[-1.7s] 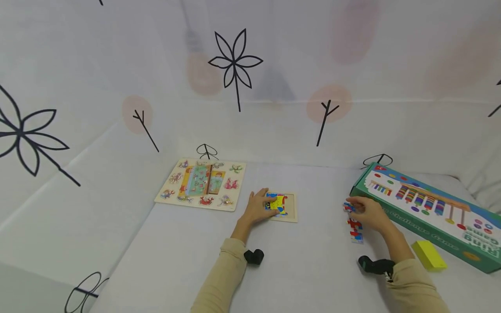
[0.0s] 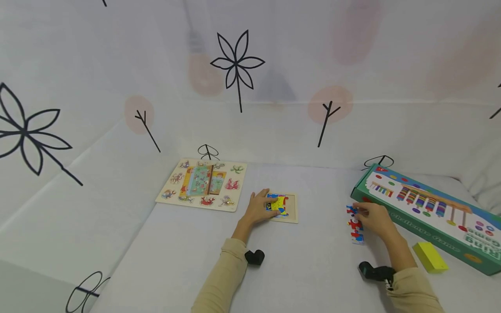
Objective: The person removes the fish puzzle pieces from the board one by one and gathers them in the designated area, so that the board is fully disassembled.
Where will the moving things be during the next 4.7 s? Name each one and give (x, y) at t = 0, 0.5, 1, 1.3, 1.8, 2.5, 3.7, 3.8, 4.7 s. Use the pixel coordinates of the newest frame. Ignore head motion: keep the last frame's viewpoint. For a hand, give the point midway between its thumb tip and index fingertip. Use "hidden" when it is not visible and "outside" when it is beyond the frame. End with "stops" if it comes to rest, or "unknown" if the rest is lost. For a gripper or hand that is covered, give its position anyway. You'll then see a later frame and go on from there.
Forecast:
yellow and light blue edge puzzle piece: (281, 215) (281, 215) (281, 215) (279, 214) (279, 213) (278, 213) (277, 211) (278, 211) (331, 223)
right hand: (362, 212) (327, 205) (295, 214) (290, 216) (290, 217) (290, 214) (291, 213) (291, 213) (344, 226)

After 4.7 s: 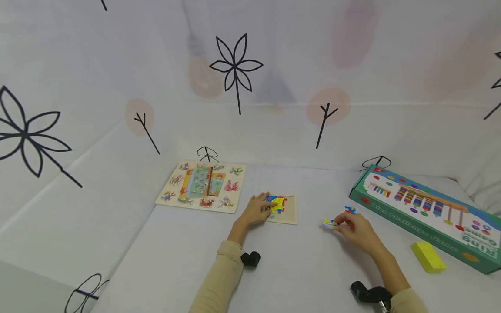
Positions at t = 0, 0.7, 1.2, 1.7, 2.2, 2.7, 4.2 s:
yellow and light blue edge puzzle piece: (330, 223) (335, 229) (337, 231) (337, 230) (338, 230) (337, 230) hidden
right hand: (342, 226) (343, 232) (348, 231) (348, 232) (349, 233) (349, 233) (313, 205)

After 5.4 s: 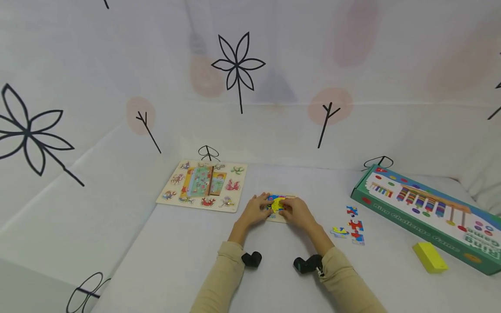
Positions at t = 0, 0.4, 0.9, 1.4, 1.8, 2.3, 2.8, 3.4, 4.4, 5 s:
yellow fish body puzzle piece: (279, 207) (279, 207) (279, 206) (279, 206) (279, 204) (279, 204) (284, 206) (327, 209) (335, 214) (337, 217)
right hand: (287, 208) (287, 208) (287, 209) (286, 208) (287, 206) (289, 204) (296, 203) (338, 205) (344, 214) (346, 217)

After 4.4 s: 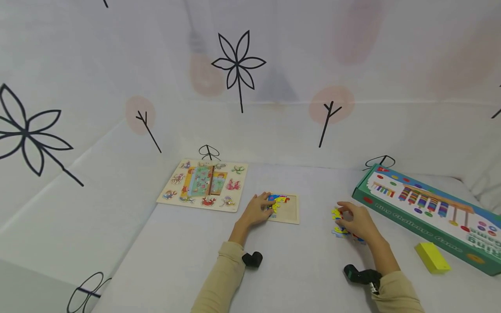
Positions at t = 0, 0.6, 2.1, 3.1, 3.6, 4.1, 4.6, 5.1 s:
right hand: (345, 214) (347, 217) (348, 232) (319, 203) (292, 200) (290, 197) stops

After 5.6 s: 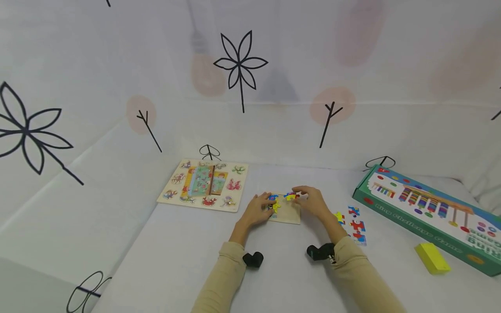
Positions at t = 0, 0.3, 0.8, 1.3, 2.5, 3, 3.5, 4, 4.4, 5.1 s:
blue, red and yellow edge puzzle piece: (291, 197) (319, 196) (336, 203) (337, 204) stops
right hand: (301, 195) (328, 195) (347, 203) (348, 205) (349, 208) (349, 209) (345, 199) (307, 194) (286, 195) (286, 195)

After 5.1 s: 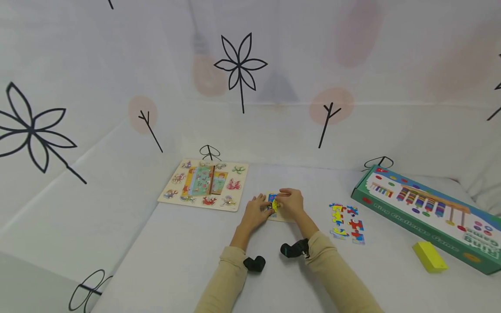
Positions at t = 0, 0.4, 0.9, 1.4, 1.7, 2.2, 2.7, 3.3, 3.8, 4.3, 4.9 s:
blue corner puzzle piece: (272, 197) (272, 197) (273, 197) (273, 197) (280, 196) (311, 198) (320, 202) (321, 204) stops
right hand: (285, 195) (284, 194) (284, 198) (284, 196) (292, 195) (322, 196) (332, 202) stops

